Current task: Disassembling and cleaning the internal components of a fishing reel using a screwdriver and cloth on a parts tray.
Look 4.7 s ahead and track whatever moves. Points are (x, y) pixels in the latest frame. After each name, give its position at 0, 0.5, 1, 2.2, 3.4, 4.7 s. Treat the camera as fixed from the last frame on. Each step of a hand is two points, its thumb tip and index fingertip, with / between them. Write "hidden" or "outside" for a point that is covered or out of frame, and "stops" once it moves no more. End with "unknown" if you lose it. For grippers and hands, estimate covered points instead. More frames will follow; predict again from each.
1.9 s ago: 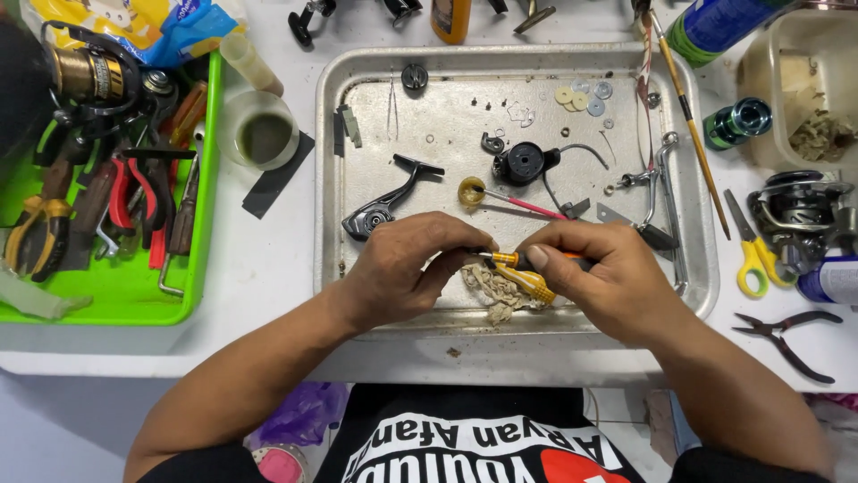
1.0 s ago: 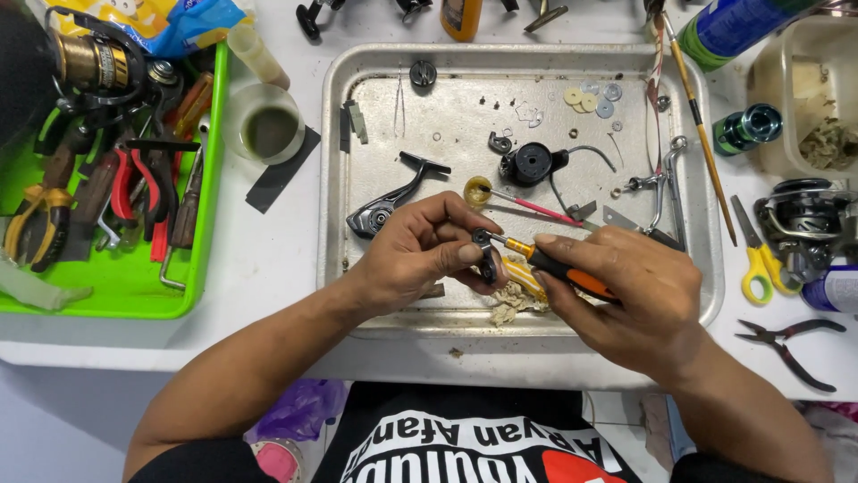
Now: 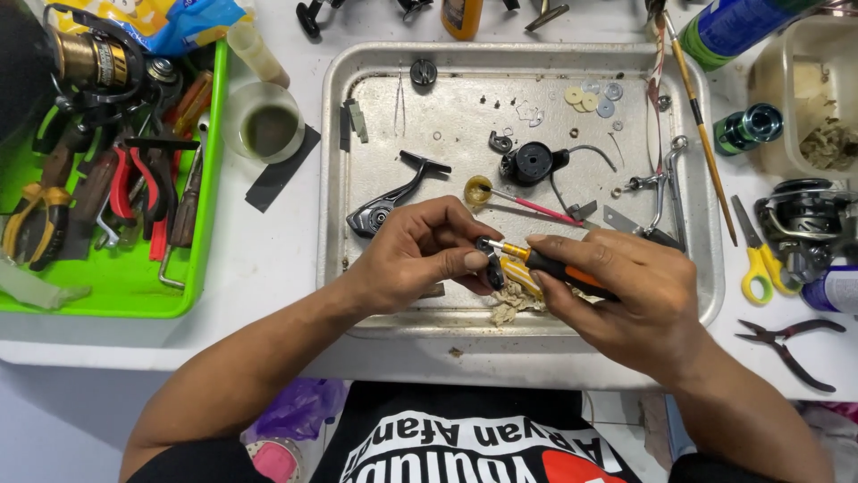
orange and black screwdriver: (560, 271) (550, 278) (550, 274) (546, 266) (535, 272) (566, 273)
left hand: (481, 261)/(484, 246) (481, 262)/(482, 248) (481, 262)/(486, 247) (485, 254)/(485, 232) (484, 258)/(491, 242) (485, 262)/(494, 230)
right hand: (534, 271)/(540, 243) (524, 278)/(527, 245) (527, 271)/(531, 246) (526, 269)/(531, 234) (541, 274)/(522, 251) (546, 272)/(544, 244)

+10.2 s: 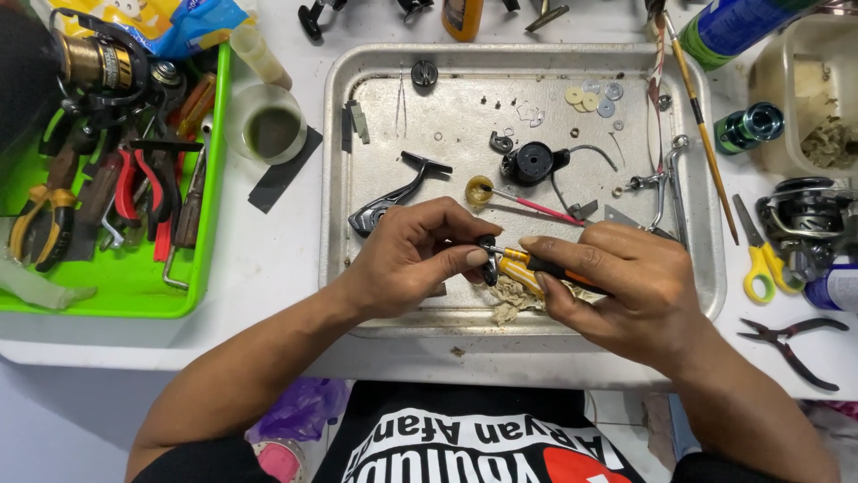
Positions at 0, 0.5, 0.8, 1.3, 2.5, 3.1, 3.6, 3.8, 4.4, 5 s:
orange and black screwdriver: (552, 268) (555, 267) (553, 266) (552, 269) (553, 268) (564, 237) (552, 266) stops
small black reel bail arm: (489, 260) (491, 260) (492, 262) (490, 262) (490, 261) (448, 216) (457, 204) (451, 221) (480, 243) (468, 237)
stained beige cloth: (507, 298) (507, 298) (507, 298) (507, 298) (507, 298) (507, 298) (507, 298) (493, 292) (508, 255) (488, 237)
left hand: (484, 258)/(497, 234) (485, 259)/(498, 230) (487, 263)/(497, 234) (486, 260)/(499, 236) (486, 259)/(498, 238) (450, 211)/(451, 179) (461, 229)/(451, 213) (459, 227)/(450, 213) (479, 246)/(492, 218) (468, 248)/(482, 199)
right hand: (536, 269)/(530, 243) (546, 268)/(537, 239) (544, 265)/(537, 239) (545, 268)/(538, 242) (537, 270)/(532, 241) (566, 253)/(565, 222) (545, 290)/(544, 271) (513, 320)/(502, 279) (526, 259)/(521, 238) (507, 248)/(502, 240)

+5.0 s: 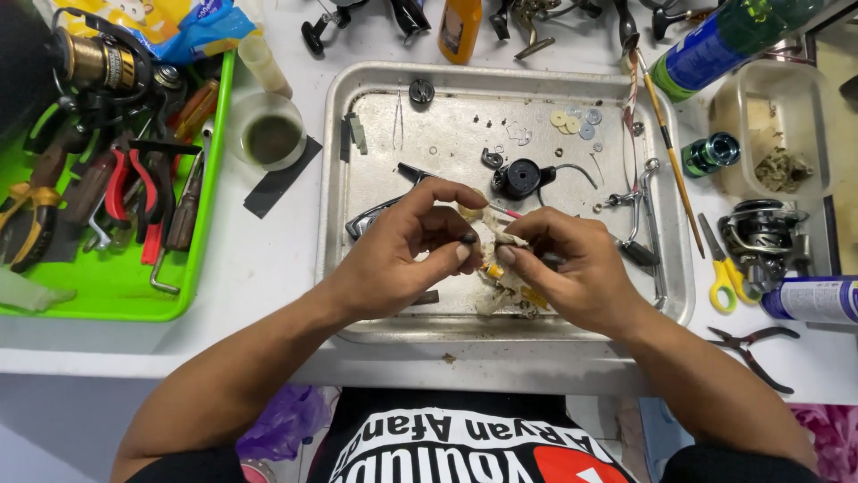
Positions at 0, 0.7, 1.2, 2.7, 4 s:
small black reel bail arm: (469, 241) hidden hidden (464, 257) (489, 279)
stained beige cloth: (493, 239) (511, 251) (506, 271) (531, 264) (513, 276)
left hand: (468, 252)/(483, 206) (491, 277)/(485, 273) (499, 302)/(487, 295) (457, 270)/(487, 195) (498, 279)/(497, 269)
right hand: (504, 253)/(499, 245) (513, 264)/(520, 251) (482, 332)/(558, 236) (508, 259)/(514, 245) (504, 272)/(505, 271)

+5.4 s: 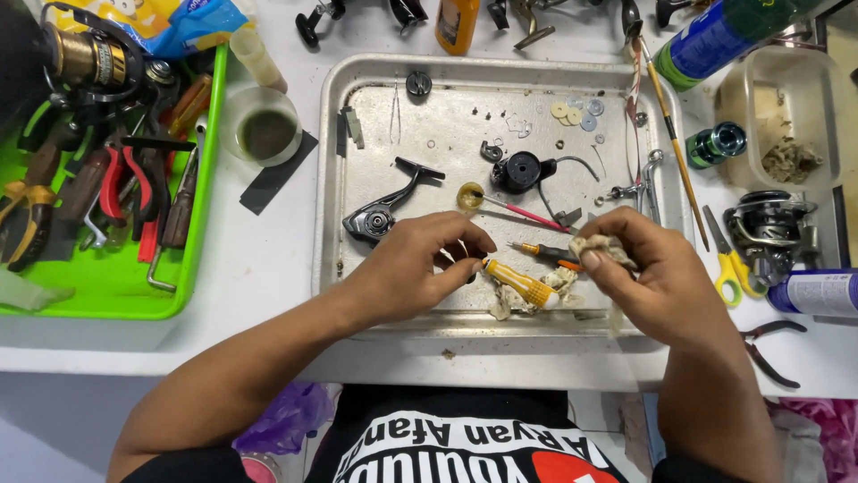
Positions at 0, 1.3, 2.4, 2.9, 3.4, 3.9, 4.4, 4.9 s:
orange and black screwdriver: (555, 255) (518, 259) (478, 272) (468, 277) (464, 274) (463, 244) (497, 249) (525, 244)
small black reel bail arm: (471, 272) hidden hidden hidden hidden (461, 300) stops
stained beige cloth: (601, 252) (574, 252) (533, 262) (562, 259) (555, 262) (568, 301) stops
left hand: (478, 263)/(490, 254) (523, 281)/(526, 226) (502, 272)/(515, 254) (497, 275)/(510, 264) (495, 273)/(506, 265) (481, 256)/(491, 205) (502, 282)/(487, 190) (453, 305)/(453, 281)
right hand: (585, 259)/(582, 245) (547, 253)/(546, 235) (518, 270)/(522, 249) (558, 251)/(555, 255) (547, 257)/(549, 257) (564, 251)/(586, 242) (526, 247)/(523, 234) (556, 256)/(554, 243)

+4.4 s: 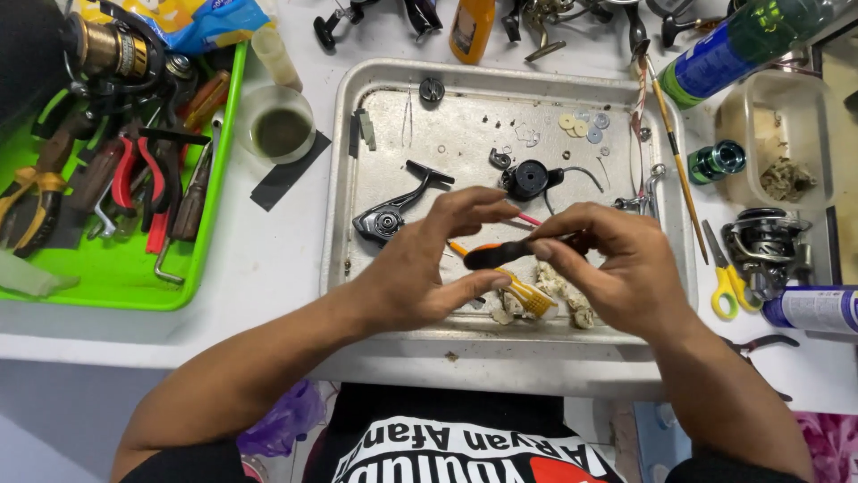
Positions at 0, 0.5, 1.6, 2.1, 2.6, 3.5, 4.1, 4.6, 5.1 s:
orange and black screwdriver: (507, 252) (531, 249) (537, 218) (537, 219) (536, 220) (608, 314) (597, 321) stops
small black reel bail arm: (476, 299) (472, 297) (493, 265) (467, 215) (463, 204) (462, 204) (460, 207) (465, 206) (465, 217)
left hand: (514, 284)/(504, 193) (459, 307)/(460, 283) (492, 267)/(497, 244) (465, 213)/(473, 195) (465, 224)/(470, 197) (461, 222)/(461, 198) (462, 225)/(462, 201) (463, 223)/(453, 199) (465, 223)/(474, 194)
right hand: (537, 251)/(534, 238) (562, 262)/(561, 249) (527, 259)/(520, 239) (539, 228)/(549, 216) (529, 234)/(547, 217) (615, 330)/(606, 309) (586, 300)/(583, 290) (534, 222)/(542, 214) (536, 217)/(544, 214)

